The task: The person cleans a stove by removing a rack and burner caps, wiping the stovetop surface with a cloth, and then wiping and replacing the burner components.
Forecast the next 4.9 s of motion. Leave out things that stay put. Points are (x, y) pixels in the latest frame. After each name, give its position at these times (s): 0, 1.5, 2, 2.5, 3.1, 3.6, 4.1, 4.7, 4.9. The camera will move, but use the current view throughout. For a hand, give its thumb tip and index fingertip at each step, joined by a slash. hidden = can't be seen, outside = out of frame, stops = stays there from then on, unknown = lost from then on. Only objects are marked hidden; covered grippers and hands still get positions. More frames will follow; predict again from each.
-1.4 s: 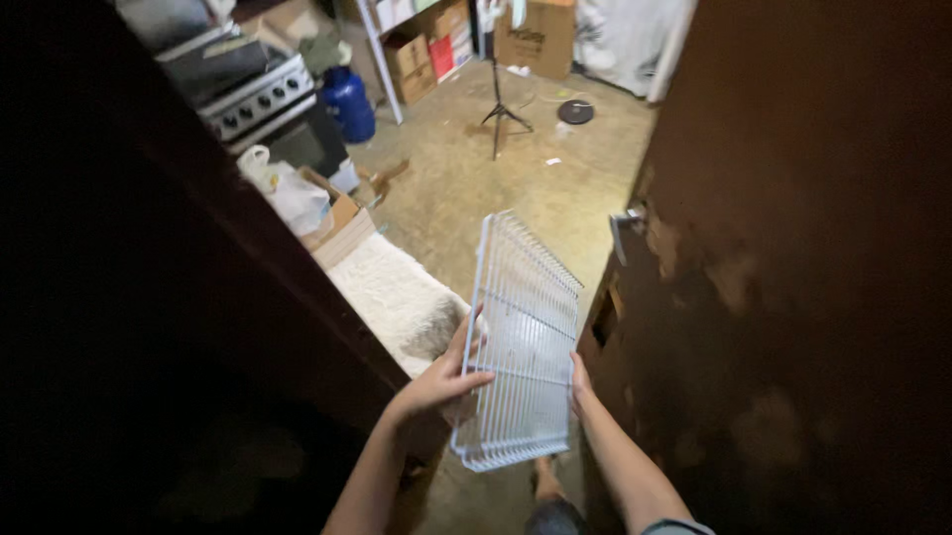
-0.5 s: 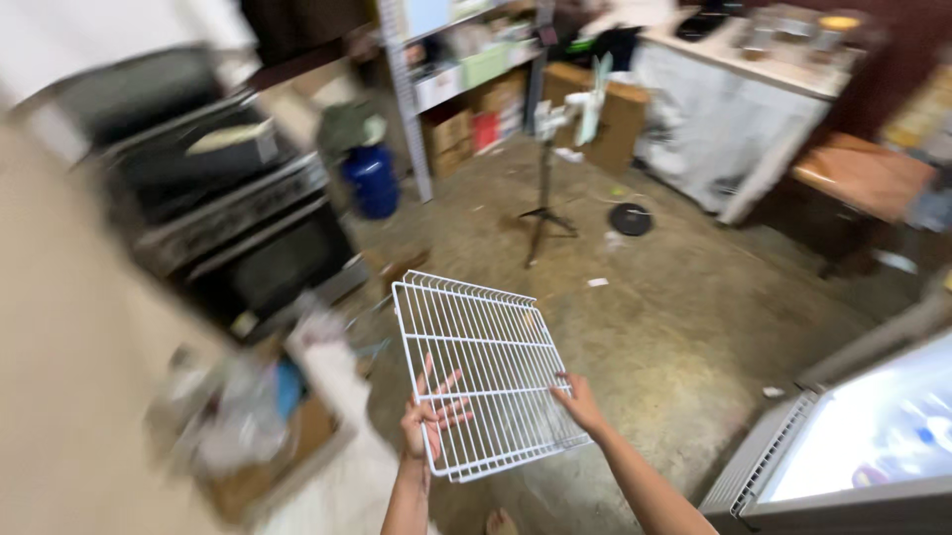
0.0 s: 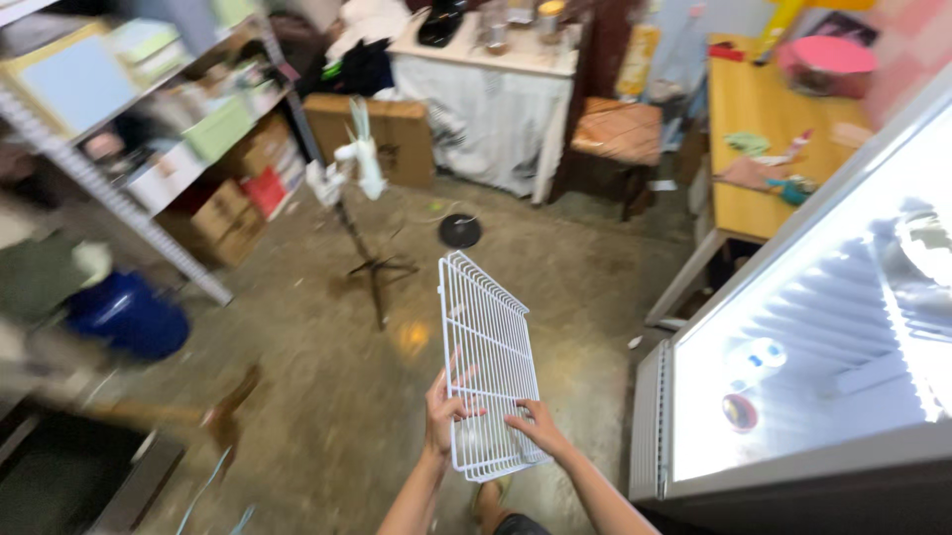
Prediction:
white wire racks: (491, 369) (686, 83) (738, 50) (736, 43) (737, 49) (774, 41) (909, 114) stops
left hand: (463, 403)/(458, 348) (623, 66)/(642, 86) (690, 46)/(687, 56) (689, 44)/(684, 55) (691, 55)/(672, 67) (721, 51)/(711, 65) (762, 52)/(750, 48) (801, 118)/(796, 109) (827, 131)/(833, 126)
right hand: (501, 419)/(512, 400) (703, 110)/(717, 106) (745, 75)/(758, 78) (739, 58)/(755, 60) (735, 67)/(752, 62) (756, 65)/(774, 59) (809, 78)/(811, 76) (754, 169)/(746, 167) (754, 179)/(745, 176)

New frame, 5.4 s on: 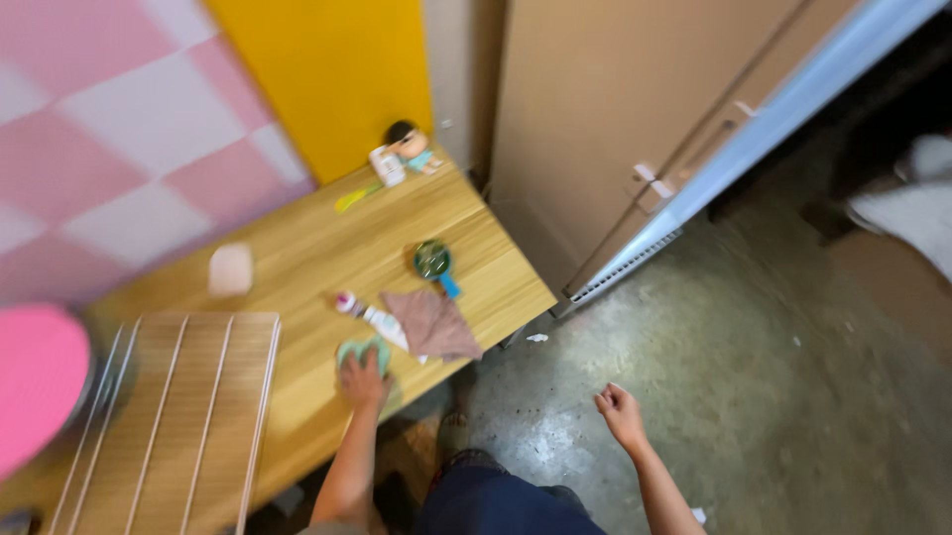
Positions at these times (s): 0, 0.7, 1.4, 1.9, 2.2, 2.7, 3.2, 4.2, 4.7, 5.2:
light green cloth: (361, 358) (575, 258) (639, 233) (681, 215) (697, 222) (796, 401) outside outside outside outside
left hand: (386, 377)/(370, 346) (587, 251)/(581, 231) (667, 249)/(675, 204) (723, 203)/(711, 156) (730, 236)/(729, 186) (819, 383)/(848, 390) (890, 521)/(894, 520) outside outside outside
right hand: (592, 389)/(604, 400) (631, 369)/(624, 372) (691, 321)/(682, 323) (697, 299)/(686, 303) (725, 317)/(709, 320) (825, 416)/(821, 393) outside outside outside outside

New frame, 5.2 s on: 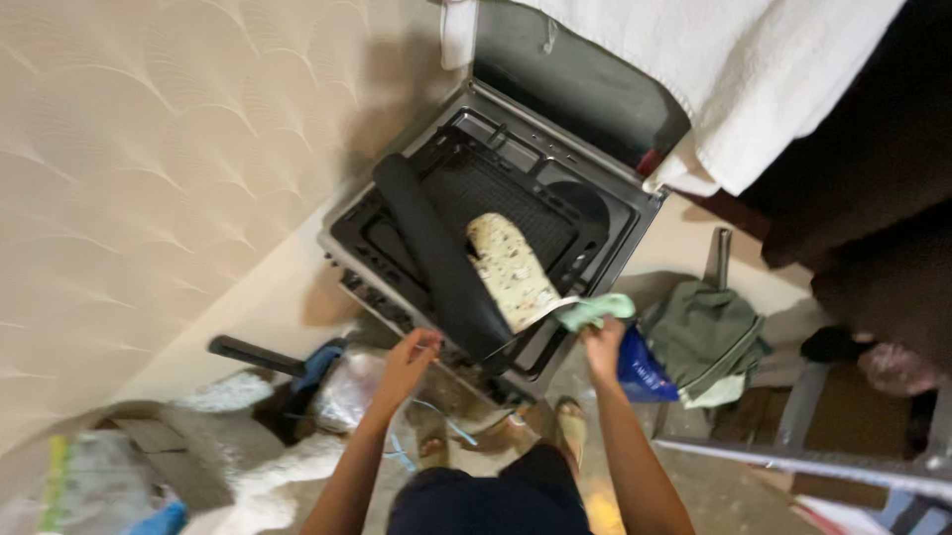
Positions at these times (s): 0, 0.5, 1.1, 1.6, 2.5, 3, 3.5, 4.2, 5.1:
light green cloth: (595, 311) (560, 274) stops
cream patterned oven mitt: (512, 270) (462, 250) (449, 216) (730, 294) (896, 394) (874, 389) (947, 364) hidden hidden
rolled black mat: (440, 256) (440, 256) (440, 256) (440, 256) (440, 256) (440, 256) (440, 256) (467, 262) (344, 391)
left hand: (436, 342)/(439, 335) (523, 300)/(521, 285) (526, 253)/(525, 247) (772, 235)/(777, 232) outside outside (938, 335)/outside (468, 357)/(459, 348) (378, 419)/(349, 449)
right hand: (584, 324)/(584, 315) (635, 284)/(630, 278) (773, 360)/(809, 362) (904, 302)/(927, 293) outside/(930, 411) (948, 434)/(911, 411) outside (512, 310)/(514, 287) (429, 415)/(410, 398)

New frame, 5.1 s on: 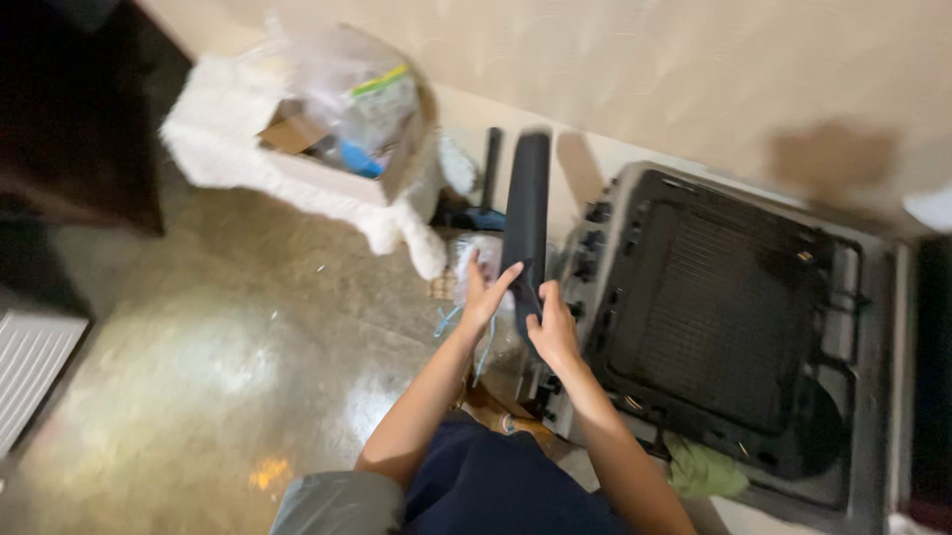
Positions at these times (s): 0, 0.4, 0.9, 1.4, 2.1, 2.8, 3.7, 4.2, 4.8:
rolled black mat: (525, 230) (441, 224) (344, 215) (315, 151) (313, 129) stops
black baking tray with wire grid: (721, 315) (721, 315) (721, 315) (721, 315) (721, 315) (659, 283) (677, 296) (676, 278) (682, 305)
oven door with glass window: hidden hidden (509, 273) (509, 273) (509, 273) hidden hidden (522, 280) (479, 281)
left hand: (516, 269)/(478, 251) (471, 261)/(464, 243) (380, 224)/(350, 230) (336, 144)/(290, 139) (392, 185)/(379, 171) (551, 283)/(546, 261) (529, 331)/(530, 344) (526, 335)/(529, 341) (416, 301)/(435, 312)
right hand: (532, 314)/(543, 292) (480, 298)/(485, 261) (424, 283)/(439, 237) (485, 260)/(485, 242) (497, 245)/(497, 236) (699, 436)/(703, 428) (745, 427)/(756, 427) (662, 405)/(686, 399) (602, 415)/(623, 425)

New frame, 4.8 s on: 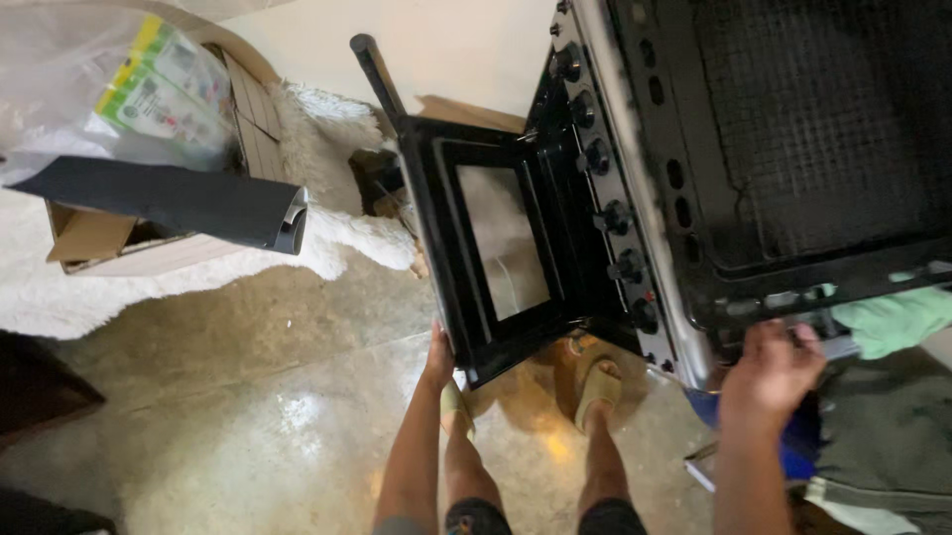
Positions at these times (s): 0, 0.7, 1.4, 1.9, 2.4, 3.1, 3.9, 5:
black baking tray with wire grid: (811, 134) (810, 142) (806, 147) (567, 178) (446, 287) (487, 258) (525, 244) hidden
oven door with glass window: (488, 245) (483, 264) (468, 257) (468, 257) (468, 257) (468, 257) (468, 257) (483, 233)
left hand: (437, 313)/(464, 310) (503, 316)/(507, 311) (641, 200)/(629, 208) (470, 304)/(435, 286) (394, 384)/(375, 389) (453, 295)/(441, 297) (492, 267)/(483, 270) (418, 305)/(452, 311)
right hand: (772, 333)/(803, 328) (770, 298)/(778, 274) (746, 322)/(773, 289) (605, 376)/(613, 343) (570, 383)/(563, 369) (569, 304)/(567, 309) (590, 300)/(588, 298) (569, 258)/(567, 258)

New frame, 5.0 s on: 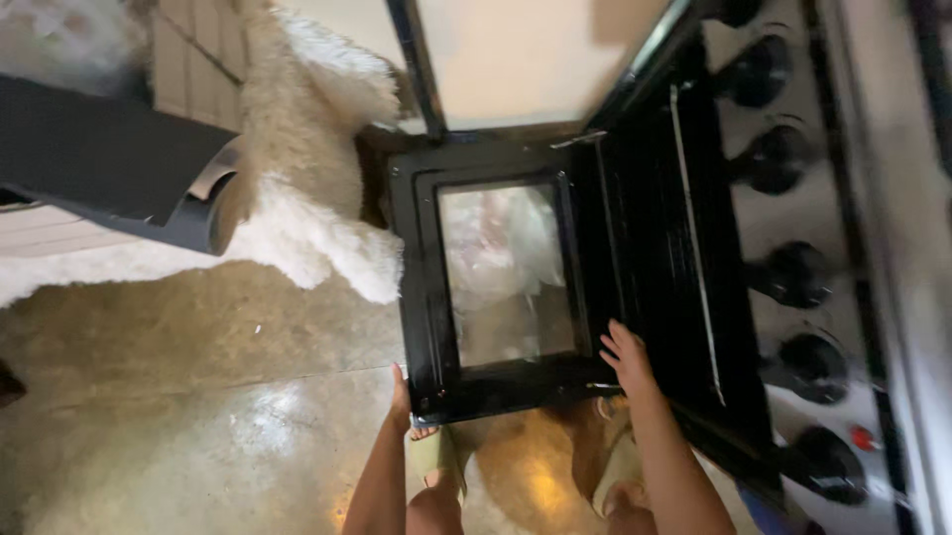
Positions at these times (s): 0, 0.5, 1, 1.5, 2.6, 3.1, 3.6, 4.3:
light green cloth: outside outside outside outside outside outside outside (919, 448)
oven door with glass window: (503, 276) (506, 282) outside hidden hidden hidden hidden hidden
small black burner grate: outside outside outside outside outside outside outside (762, 264)
left hand: (394, 352)/(440, 364) (419, 388)/(451, 385) (579, 432)/(575, 432) (672, 509)/(652, 470) outside outside outside outside
right hand: (616, 323)/(609, 319) (576, 333)/(583, 311) outside outside outside outside outside outside

